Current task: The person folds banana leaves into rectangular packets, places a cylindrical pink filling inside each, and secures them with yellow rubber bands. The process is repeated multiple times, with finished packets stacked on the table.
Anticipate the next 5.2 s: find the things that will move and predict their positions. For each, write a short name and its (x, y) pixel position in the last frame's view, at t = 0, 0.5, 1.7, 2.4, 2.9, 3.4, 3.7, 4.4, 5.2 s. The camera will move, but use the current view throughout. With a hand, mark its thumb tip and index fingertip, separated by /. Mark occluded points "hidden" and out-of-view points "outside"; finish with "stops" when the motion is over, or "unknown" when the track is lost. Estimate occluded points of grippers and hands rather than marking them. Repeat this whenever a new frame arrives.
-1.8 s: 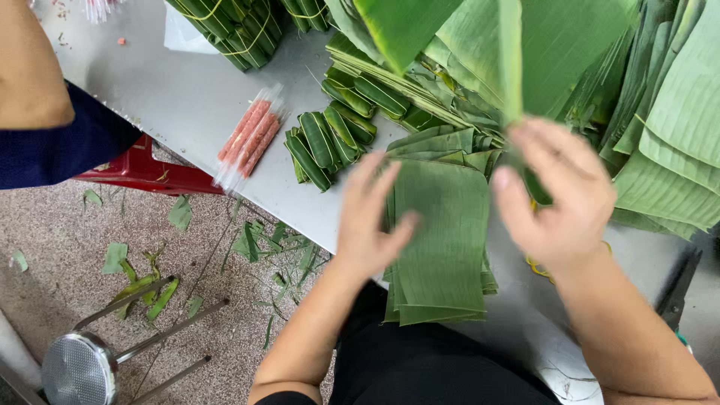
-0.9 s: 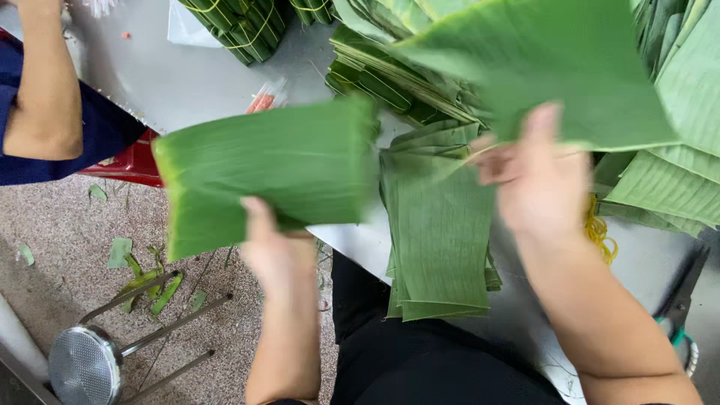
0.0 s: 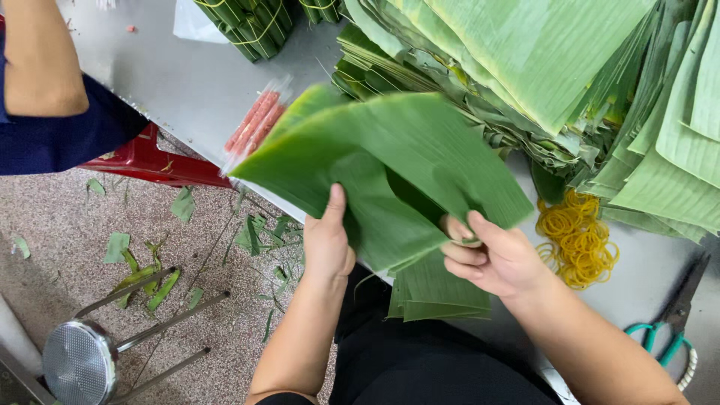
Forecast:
green banana leaf sheet: (428, 152) (509, 167) (450, 214) (450, 219) (448, 231) (454, 282) stops
torn yellow-edged banana leaf piece: (332, 191) (320, 148) (383, 207) (242, 213) hidden hidden hidden hidden hidden
broad pale banana leaf: (540, 45) (540, 45) (540, 45) (540, 45) (540, 45) (540, 45) (537, 29) (369, 107) (469, 147)
left hand: (335, 188)/(328, 169) (311, 158)/(323, 159) (362, 199)/(365, 180) (267, 246)/(245, 264) (421, 245)/(398, 184) (428, 250)/(401, 195) (426, 237)/(409, 188) (376, 186)/(368, 161) (290, 183)/(305, 171)
right hand: (480, 219)/(464, 215) (565, 267)/(514, 222) (456, 233)/(438, 218) (370, 327)/(360, 246) (477, 215)/(486, 182) (548, 115)/(553, 111) (580, 107)/(586, 102) (483, 214)/(446, 241) (520, 184)/(510, 221)

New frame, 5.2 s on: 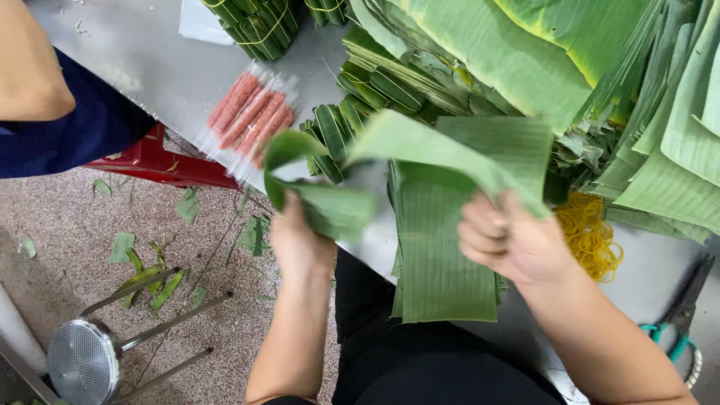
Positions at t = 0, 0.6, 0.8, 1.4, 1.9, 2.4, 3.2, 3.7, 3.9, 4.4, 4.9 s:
broad pale banana leaf: (467, 152) (398, 186) (426, 187) (410, 196) (487, 176) (339, 153) (290, 197) (448, 243) stops
glossy dark green banana leaf: (574, 28) (574, 28) (574, 28) (574, 28) (574, 28) (574, 28) (574, 28) (574, 28) (575, 20) (439, 114) (434, 156)
left hand: (289, 187)/(304, 174) (340, 207)/(363, 195) (356, 196)/(371, 198) (369, 210)/(369, 187) (344, 198)/(358, 191) (310, 179)/(310, 161) (288, 195)/(308, 180) (411, 245)/(385, 199) (405, 232)/(389, 192) (417, 201)/(414, 189) (361, 202)/(360, 178)
right hand: (518, 188)/(509, 225) (420, 250)/(414, 227) (510, 234)/(483, 211) (464, 213)/(445, 210) (478, 245)/(471, 238) (639, 190)/(599, 217) outside/(687, 184) (499, 133)/(520, 96) (539, 101)/(576, 59) (417, 306)/(404, 276) (456, 220)/(446, 210)

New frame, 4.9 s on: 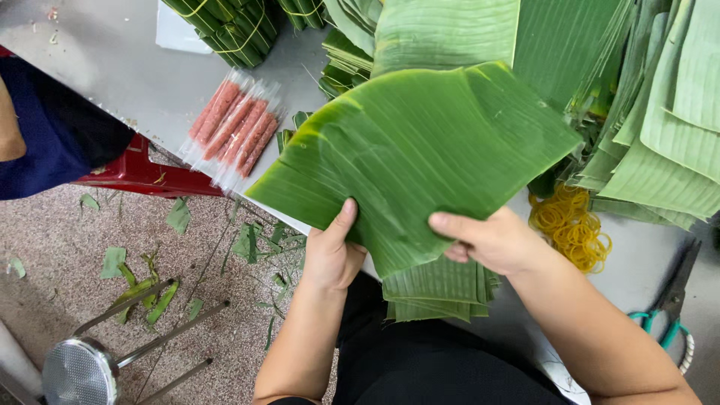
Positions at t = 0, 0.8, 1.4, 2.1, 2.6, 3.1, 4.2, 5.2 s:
glossy dark green banana leaf: (416, 158) (487, 136) (402, 204) (183, 209) (455, 200) (276, 204) (286, 300) (275, 244)
long pale ribbed banana leaf: (448, 34) (448, 34) (448, 34) (448, 34) (448, 34) (448, 34) (480, 82) (449, 135)
left hand: (348, 205)/(347, 181) (221, 187)/(238, 187) (346, 209)/(348, 190) (210, 207)/(211, 190) (406, 221)/(431, 217) (289, 199)/(295, 187) (266, 286)/(282, 270) (318, 214)/(312, 198)
right hand: (443, 219)/(433, 209) (512, 251)/(494, 257) (470, 228)/(453, 210) outside (458, 254)/(449, 280) unknown

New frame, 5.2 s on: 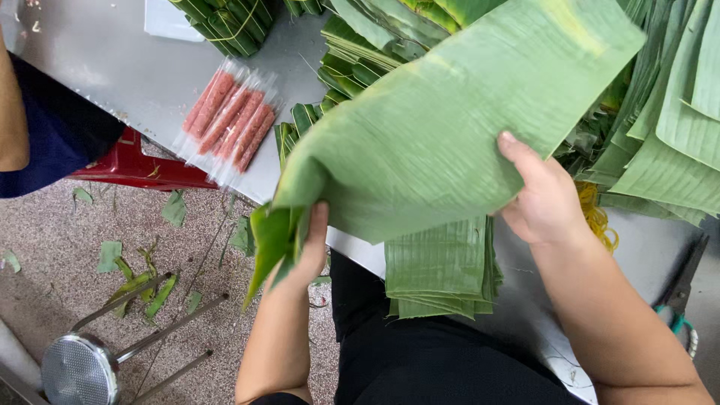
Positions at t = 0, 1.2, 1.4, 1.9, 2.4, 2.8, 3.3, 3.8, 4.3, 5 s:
glossy dark green banana leaf: (273, 242) (333, 300) (424, 232) (446, 228) (466, 218) hidden hidden hidden hidden hidden
long pale ribbed banana leaf: (450, 129) (566, 33) (497, 49) stops
banana leaf wrapper packet: hidden hidden hidden hidden hidden (425, 257) (448, 287) (419, 225) stops
pink filling stick in clear plastic: hidden hidden hidden hidden hidden hidden hidden hidden (255, 120) (229, 111)
left hand: (316, 210)/(310, 194) (303, 221)/(313, 195) (380, 223)/(379, 198) (403, 210)/(414, 200) (436, 268)/(446, 237) (387, 220)/(418, 215) (451, 302)/(437, 289) (248, 150)/(235, 135) (253, 135)/(242, 127) (228, 125)/(211, 114)
right hand: (508, 139)/(481, 132) (599, 8)/(563, 33) (447, 143)/(410, 114) (451, 241)/(436, 228) (458, 226)/(462, 197) (431, 326)/(409, 278) (449, 286)/(457, 269) (426, 275)/(403, 254) (425, 275)/(409, 254) (424, 275)/(410, 255)

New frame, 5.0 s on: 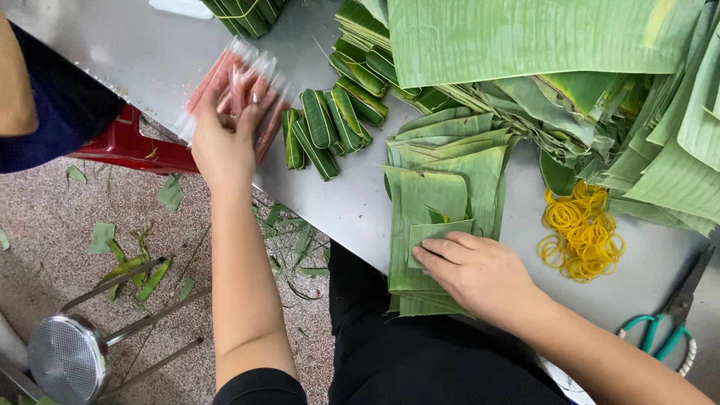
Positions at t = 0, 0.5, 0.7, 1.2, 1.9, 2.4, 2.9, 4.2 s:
banana leaf wrapper packet: (432, 220) (432, 212) (432, 212) (431, 224) (437, 229) (435, 210) (433, 246) (443, 217)
pink filling stick in clear plastic: (238, 96) (421, 247) (438, 246) (434, 247) hidden hidden hidden hidden
left hand: (237, 109)/(220, 97) (406, 231)/(413, 221) (404, 234)/(419, 230) (412, 246)/(399, 246) (431, 249)/(431, 228) (430, 243)/(437, 225) (429, 297)/(437, 276) (437, 232)/(436, 214)
right hand: (431, 273)/(418, 252) (454, 272)/(436, 245) (461, 270)/(456, 255) (454, 256)/(468, 252) (453, 253)/(453, 228) (460, 231)/(452, 211) (452, 271)/(448, 248) (452, 231)/(453, 204)

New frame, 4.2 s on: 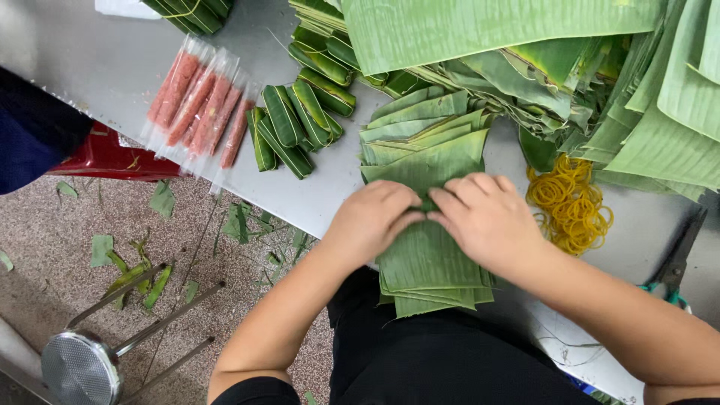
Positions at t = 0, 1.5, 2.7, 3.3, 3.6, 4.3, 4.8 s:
banana leaf wrapper packet: (425, 205) (431, 226) hidden (470, 268) (482, 272) (443, 239) (437, 249)
left hand: (421, 221)/(418, 203) (438, 251)/(427, 180) (421, 267)/(475, 272) (458, 300)/(472, 233) (470, 277)/(477, 228) (444, 265)/(436, 181) (435, 291)/(442, 205)
right hand: (436, 219)/(434, 191) (432, 278)/(431, 215) (440, 283)/(438, 264) (481, 237)/(465, 224) (489, 229)/(478, 216) (457, 299)/(450, 244) (444, 300)/(437, 245)

